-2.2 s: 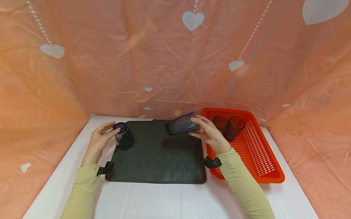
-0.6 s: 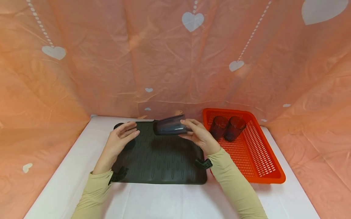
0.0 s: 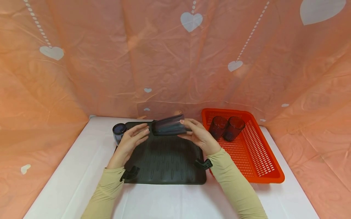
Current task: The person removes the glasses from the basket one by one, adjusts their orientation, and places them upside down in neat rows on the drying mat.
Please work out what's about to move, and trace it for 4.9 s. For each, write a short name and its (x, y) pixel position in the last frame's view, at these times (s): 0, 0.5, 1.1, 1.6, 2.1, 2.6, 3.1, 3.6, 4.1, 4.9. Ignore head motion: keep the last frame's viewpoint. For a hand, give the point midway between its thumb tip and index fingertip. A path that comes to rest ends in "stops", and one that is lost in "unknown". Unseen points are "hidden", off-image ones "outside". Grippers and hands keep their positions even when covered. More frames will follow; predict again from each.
dark translucent drinking glass: (169, 126) (168, 127) (167, 128) (167, 128) (168, 128) (165, 128) (160, 127) (154, 130) (151, 131) (146, 133)
left hand: (145, 128) (150, 129) (155, 127) (156, 127) (156, 127) (152, 125) (146, 125) (141, 125) (140, 126) (138, 129)
right hand: (180, 121) (178, 122) (178, 123) (179, 125) (182, 123) (193, 118) (200, 117) (203, 120) (208, 120) (212, 123)

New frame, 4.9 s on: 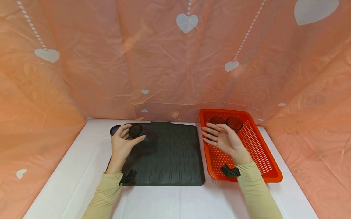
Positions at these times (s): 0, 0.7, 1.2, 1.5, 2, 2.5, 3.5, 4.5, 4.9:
right hand: (209, 124) (214, 123) (217, 125) (217, 125) (219, 125) (221, 125) (227, 125) (241, 126) (248, 127)

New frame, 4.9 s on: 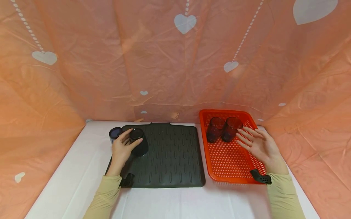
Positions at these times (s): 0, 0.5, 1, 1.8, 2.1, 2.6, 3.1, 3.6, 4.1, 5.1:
right hand: (248, 127) (253, 125) (254, 121) (248, 117) (244, 116) (238, 117) (237, 119) (235, 122) (233, 123) (231, 124)

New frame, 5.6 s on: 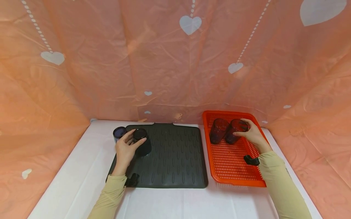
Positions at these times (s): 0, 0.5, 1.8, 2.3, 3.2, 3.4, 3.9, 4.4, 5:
dark translucent drinking glass: (236, 131) (238, 133) (244, 135) (241, 129) (235, 124) (230, 124) (220, 127) (211, 126) (204, 126)
right hand: (235, 126) (238, 126) (244, 126) (244, 122) (238, 116) (233, 117) (224, 118) (216, 118) (208, 118)

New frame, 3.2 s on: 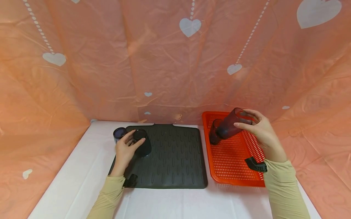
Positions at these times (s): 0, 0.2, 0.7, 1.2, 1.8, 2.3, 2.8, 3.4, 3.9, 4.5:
dark translucent drinking glass: (234, 124) (229, 125) (219, 128) (211, 127) (203, 127) (197, 126) (191, 127) (187, 128) (183, 129) (182, 129)
left hand: (137, 135) (137, 135) (137, 134) (136, 133) (136, 134) (136, 135) (134, 136) (134, 137) (139, 136) (151, 137)
right hand: (237, 117) (232, 118) (223, 118) (215, 119) (207, 119) (201, 118) (195, 119) (191, 120) (188, 121) (187, 121)

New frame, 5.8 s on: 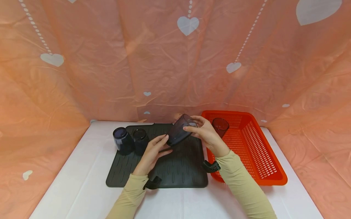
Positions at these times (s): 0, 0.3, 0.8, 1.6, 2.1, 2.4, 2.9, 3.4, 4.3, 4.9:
dark translucent drinking glass: (182, 130) (181, 130) (181, 133) (179, 133) (178, 133) (177, 133) (173, 134) (169, 135) (163, 138) (161, 140)
left hand: (167, 137) (169, 137) (170, 138) (167, 134) (164, 132) (163, 132) (157, 130) (155, 131) (154, 133) (154, 133)
right hand: (186, 122) (185, 122) (187, 125) (188, 128) (189, 129) (189, 129) (193, 125) (199, 124) (214, 125) (220, 126)

